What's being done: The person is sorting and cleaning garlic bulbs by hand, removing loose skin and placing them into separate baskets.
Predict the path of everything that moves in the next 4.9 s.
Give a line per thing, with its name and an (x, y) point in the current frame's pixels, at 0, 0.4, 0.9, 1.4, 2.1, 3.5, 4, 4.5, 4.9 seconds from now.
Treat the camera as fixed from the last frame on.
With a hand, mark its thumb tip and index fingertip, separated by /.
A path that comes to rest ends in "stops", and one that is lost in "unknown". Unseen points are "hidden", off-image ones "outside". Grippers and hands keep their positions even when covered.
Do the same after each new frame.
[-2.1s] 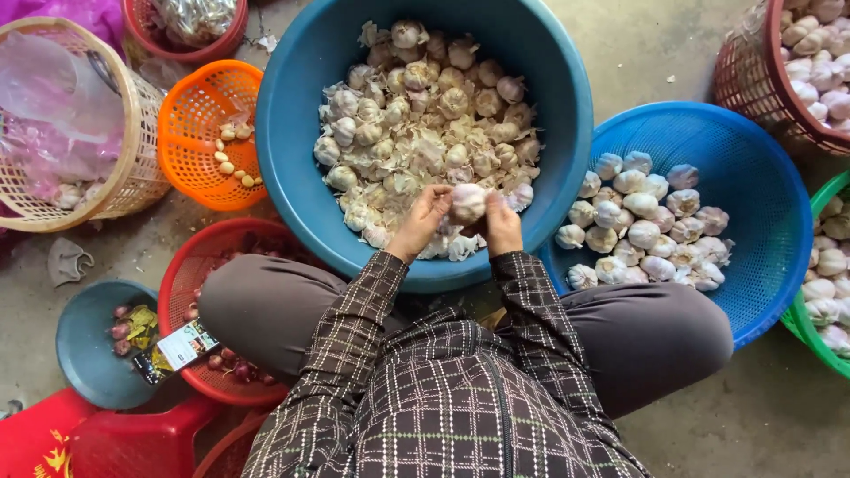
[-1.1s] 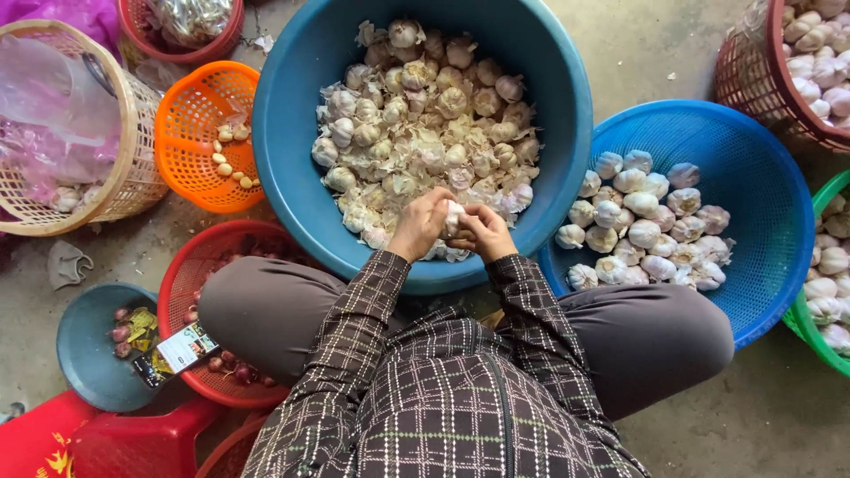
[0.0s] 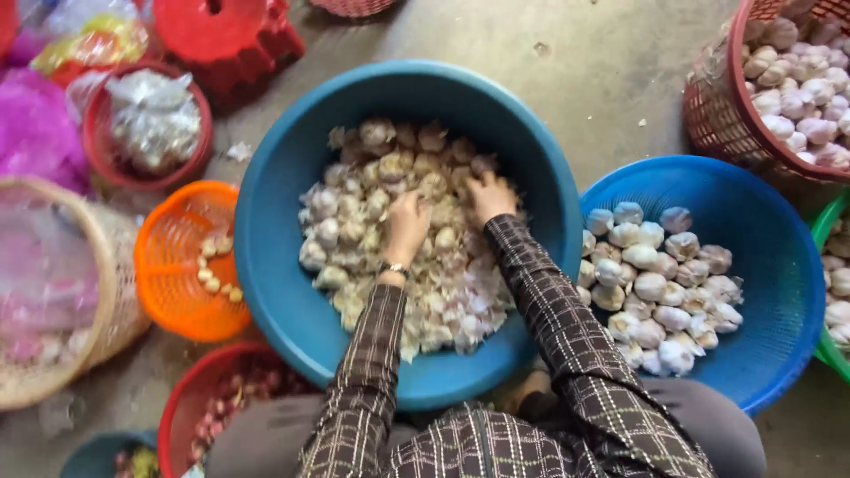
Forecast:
garlic bulb: hidden (503, 210) (529, 293) (617, 273) hidden hidden hidden hidden hidden
garlic bulb: hidden hidden (534, 237) (634, 236) hidden hidden hidden hidden hidden
garlic bulb: hidden hidden hidden hidden (437, 150) (474, 224) (469, 220) (474, 225) (763, 206)
left hand: (421, 207)/(423, 194) (480, 191)/(479, 164) (531, 255)/(533, 215) (438, 252)/(435, 230) (446, 167)/(435, 143) (468, 222)/(465, 196) (467, 223)/(453, 205) (493, 242)/(472, 205) (409, 179)/(397, 147)
right hand: (474, 201)/(468, 180) (500, 217)/(500, 198) (530, 248)/(509, 239) (649, 267)/(613, 248) (487, 219)/(485, 201) (475, 234)/(481, 220) (477, 240)/(481, 239) (493, 222)/(483, 210) (734, 230)/(735, 188)

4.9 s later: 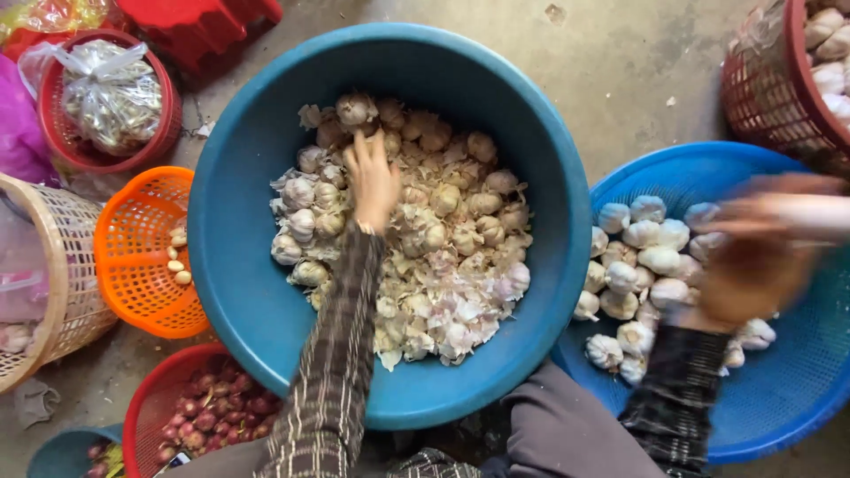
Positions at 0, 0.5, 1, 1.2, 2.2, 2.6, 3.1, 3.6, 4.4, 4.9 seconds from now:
garlic bulb: (355, 110) (355, 110) (360, 122) (397, 149) (677, 241) hidden hidden hidden hidden hidden
garlic bulb: hidden hidden hidden hidden hidden (465, 240) (474, 239) (505, 226) hidden hidden
purple-tinged garlic bulb: hidden hidden hidden hidden hidden hidden hidden hidden (377, 136) (466, 238)
left hand: (397, 169)/(383, 134) (459, 196)/(479, 183) (359, 137)/(359, 103) (397, 139)/(398, 145) (443, 250)/(434, 221) (450, 231)/(462, 221) (450, 223)/(472, 226) (468, 231)/(468, 206) (393, 155)/(376, 130) (464, 206)/(467, 213)
right hand: (773, 244)/(778, 192) (503, 203)/(469, 197) outside (618, 227)/(599, 196) (629, 233)/(626, 211) (469, 260)/(475, 221) (479, 257)/(490, 221) (520, 233)/(510, 206) (538, 228)/(506, 215) (486, 242)/(481, 225)

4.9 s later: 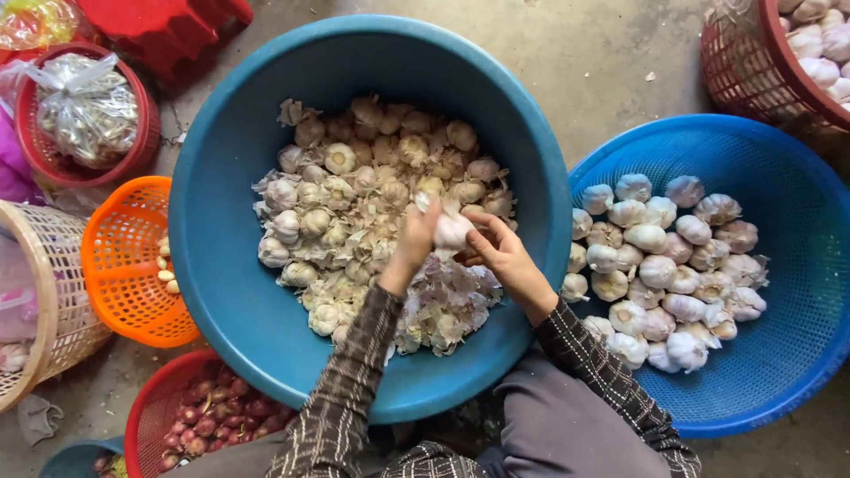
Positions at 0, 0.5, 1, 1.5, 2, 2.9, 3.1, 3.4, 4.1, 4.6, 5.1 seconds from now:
purple-tinged garlic bulb: (452, 230) (466, 236) (478, 254) (462, 248) (454, 243) (467, 241) (473, 248) (477, 257) (459, 234) (462, 244) (472, 245)
left hand: (447, 197)/(453, 203) (469, 260)/(461, 209) (490, 274)/(478, 226) (465, 256)/(467, 215) (455, 253)/(445, 220) (467, 249)/(465, 222) (476, 259)/(466, 228) (479, 265)/(466, 234) (447, 241)/(456, 225) (475, 259)/(443, 201) (481, 265)/(458, 205)
right hand: (470, 232)/(466, 215) (465, 241)/(475, 213) (497, 227)/(478, 234) (477, 240)/(464, 226) (498, 225)/(477, 219) (470, 240)/(479, 214) (468, 248)/(470, 224) (499, 219)/(492, 246) (480, 241)/(477, 220) (460, 252)/(466, 213) (512, 207)/(500, 205)

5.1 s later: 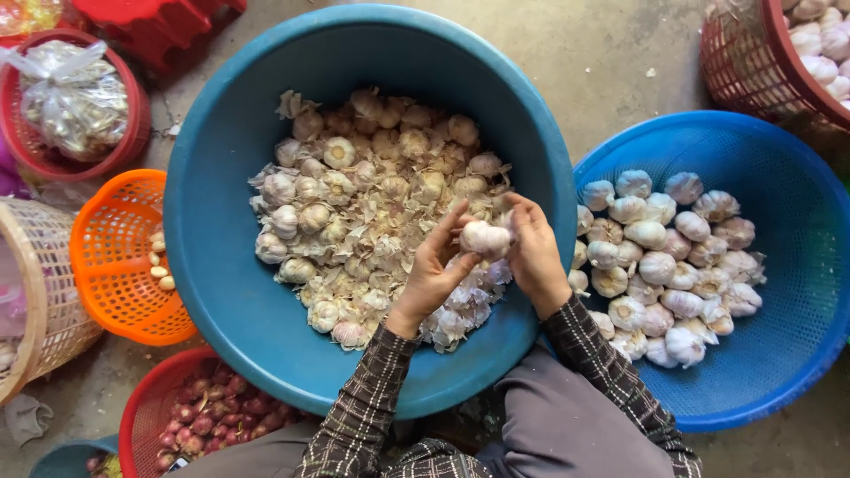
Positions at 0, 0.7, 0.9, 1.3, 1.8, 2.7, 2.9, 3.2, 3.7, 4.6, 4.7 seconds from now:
purple-tinged garlic bulb: (485, 239) (690, 322) stops
garlic bulb: (337, 153) (376, 170) (425, 217) (478, 228) (478, 231) (533, 195) hidden hidden hidden hidden hidden
garlic bulb: (312, 218) (312, 218) (312, 218) (312, 218) (312, 218) (358, 211) (422, 218) (463, 218) (468, 216) (474, 240) (476, 241)
left hand: (490, 260)/(468, 200) (389, 183)/(382, 151) (404, 189)/(440, 194) (464, 238)/(463, 214) (455, 224)/(469, 228) (342, 197)/(348, 199) (392, 203)/(416, 215) (436, 216)/(452, 206) (456, 230)/(452, 223) (480, 243)/(478, 264) (485, 247)/(479, 266)
right hand: (521, 203)/(507, 201) (493, 227)/(480, 213) (465, 249)/(471, 207) (486, 232)/(477, 217) (495, 230)/(479, 214) (565, 191)/(550, 184) (765, 125)/(742, 90) (457, 239)/(469, 197) (480, 213)/(469, 197) (479, 219)/(461, 224) (487, 212)/(465, 224)

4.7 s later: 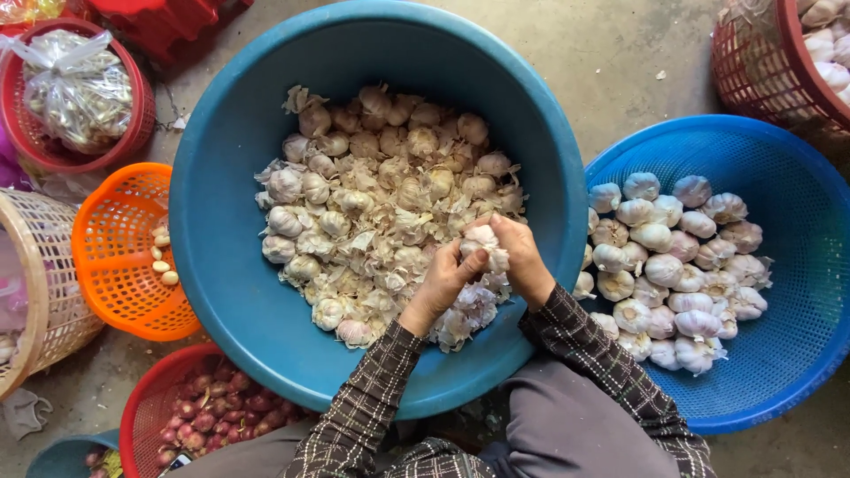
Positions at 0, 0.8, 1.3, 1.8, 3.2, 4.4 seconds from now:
garlic bulb: (482, 247) (473, 263) (597, 293) hidden hidden hidden
garlic bulb: hidden hidden hidden (362, 173) (556, 264) hidden
left hand: (488, 249)/(482, 268) (468, 228)/(481, 214) (356, 195)/(343, 170) (350, 204)/(338, 177) (337, 176)/(334, 160) (456, 239)/(464, 221)
right hand: (491, 214)/(469, 225) (481, 224)/(473, 221) (571, 211)/(547, 251) (463, 237)/(452, 225) (534, 234)/(476, 218) (464, 249)/(457, 210)

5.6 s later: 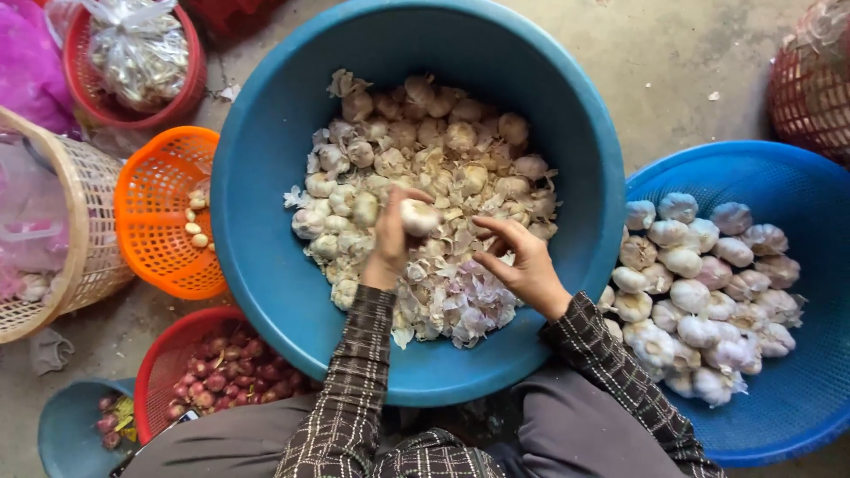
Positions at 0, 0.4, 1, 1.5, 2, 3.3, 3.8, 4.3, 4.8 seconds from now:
garlic bulb: (418, 218) (495, 222) (849, 63) hidden hidden hidden hidden hidden hidden
garlic bulb: (307, 223) (307, 223) (304, 216) (451, 226) (477, 225) (807, 324) stops
garlic bulb: hidden hidden hidden hidden hidden (468, 225) (491, 230) (505, 242) (476, 229)
left hand: (398, 179)/(433, 192) (471, 212)/(494, 232) (331, 219)/(316, 211) (428, 190)/(462, 198) (464, 204)/(482, 198) (452, 198)/(477, 234) (507, 239)/(485, 267) (498, 231)/(511, 257) (493, 228)/(475, 244)
right hand: (470, 258)/(474, 217) (521, 213)/(490, 238) (818, 149)/(793, 104) (455, 252)/(466, 205) (489, 221)/(481, 217) (482, 238)/(483, 220) (500, 221)/(486, 218) (524, 207)/(512, 223) (488, 230)/(491, 221)

